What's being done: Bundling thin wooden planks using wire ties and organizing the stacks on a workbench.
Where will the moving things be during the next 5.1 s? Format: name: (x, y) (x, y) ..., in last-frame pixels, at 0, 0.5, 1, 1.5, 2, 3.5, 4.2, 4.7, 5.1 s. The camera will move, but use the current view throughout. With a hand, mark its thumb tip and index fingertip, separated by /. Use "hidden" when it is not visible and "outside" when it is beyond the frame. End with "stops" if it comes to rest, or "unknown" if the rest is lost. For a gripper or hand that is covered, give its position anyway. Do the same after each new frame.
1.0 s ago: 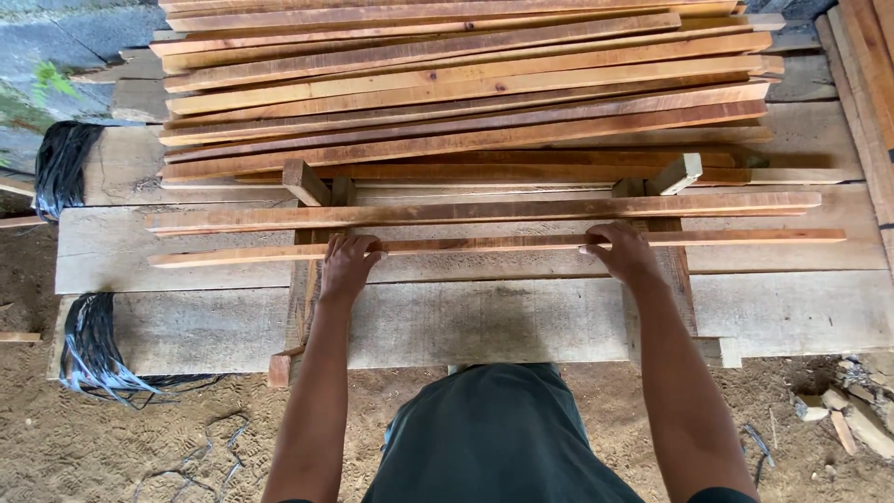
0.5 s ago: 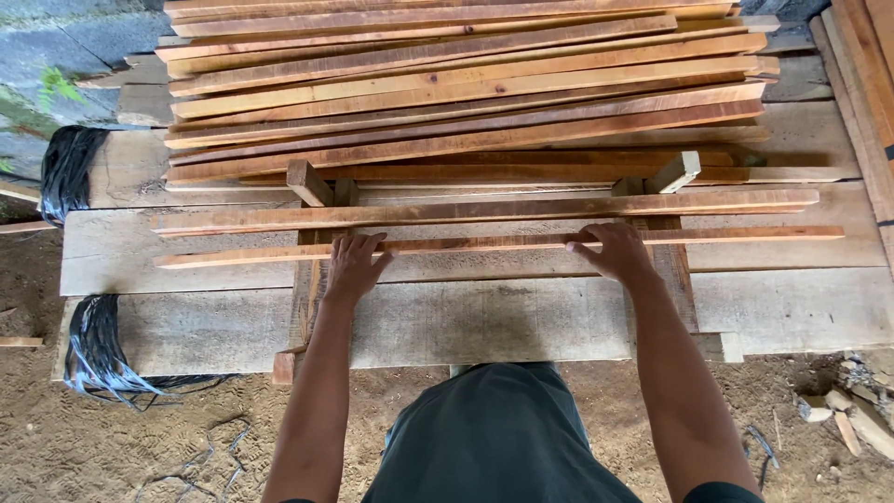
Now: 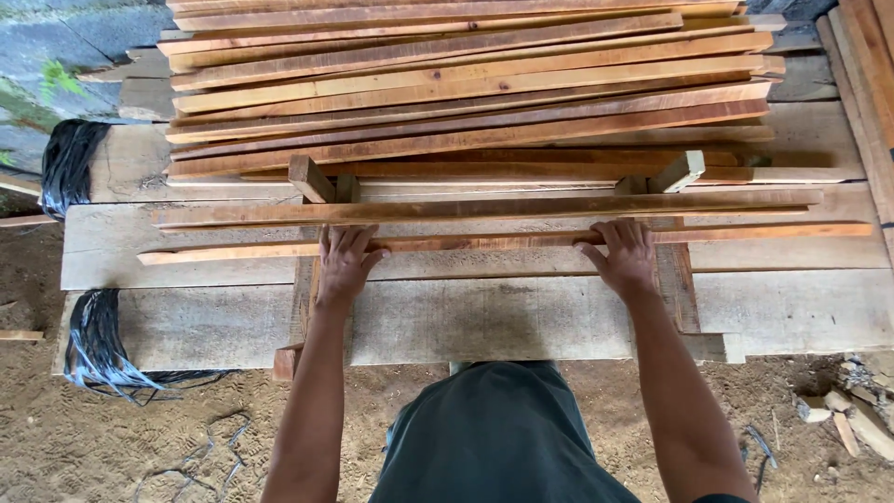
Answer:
long reddish-brown wooden plank: (503, 240) (505, 213) (507, 211) (508, 246) (510, 255) (499, 172) (491, 170) stops
pale yellow plank with dark knot: (475, 70) (475, 70) (475, 70) (475, 70) (475, 70) (475, 70) (475, 70) (475, 70) (477, 95)
pale orange plank with knot: (475, 88) (475, 88) (475, 88) (475, 88) (475, 88) (475, 88) (475, 88) (475, 88) (475, 110)
left hand: (390, 252)/(378, 230) (387, 229)/(377, 205) (389, 226)/(375, 201) (382, 258)/(370, 237) (385, 268)/(378, 247) (390, 184)/(391, 169) (385, 137)/(381, 117) (395, 123)/(384, 88) (394, 132)/(381, 102)
right hand: (577, 245)/(592, 226) (580, 225)/(602, 199) (583, 224)/(602, 201) (578, 254)/(600, 245) (578, 268)/(594, 244) (568, 175)/(572, 157) (559, 117)/(562, 93) (545, 109)/(556, 68) (546, 123)/(560, 85)

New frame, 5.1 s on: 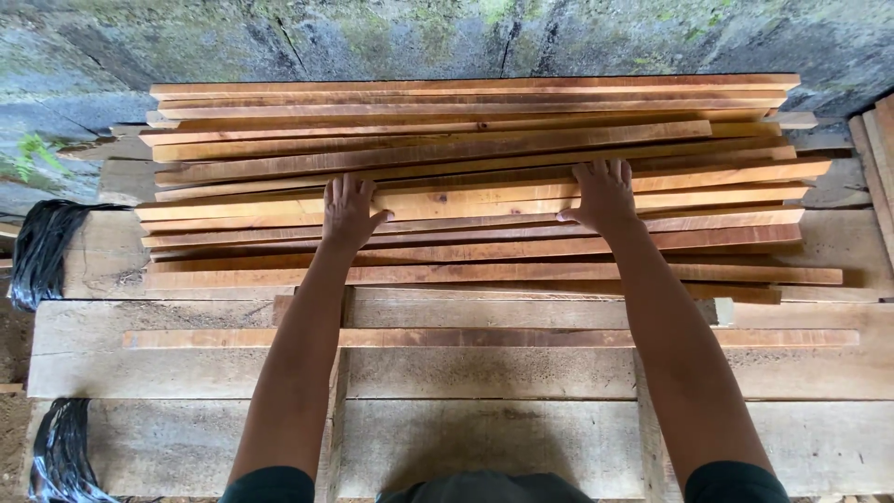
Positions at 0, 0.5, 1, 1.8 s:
pale yellow plank with dark knot: (482, 194) (487, 214) (489, 243) (484, 240)
left hand: (386, 221)/(371, 190) (393, 229)/(374, 212) (390, 240)/(379, 208) (374, 177)/(361, 147)
right hand: (558, 218)/(577, 176) (553, 226)/(575, 202) (550, 244)/(567, 198) (547, 160)/(560, 130)

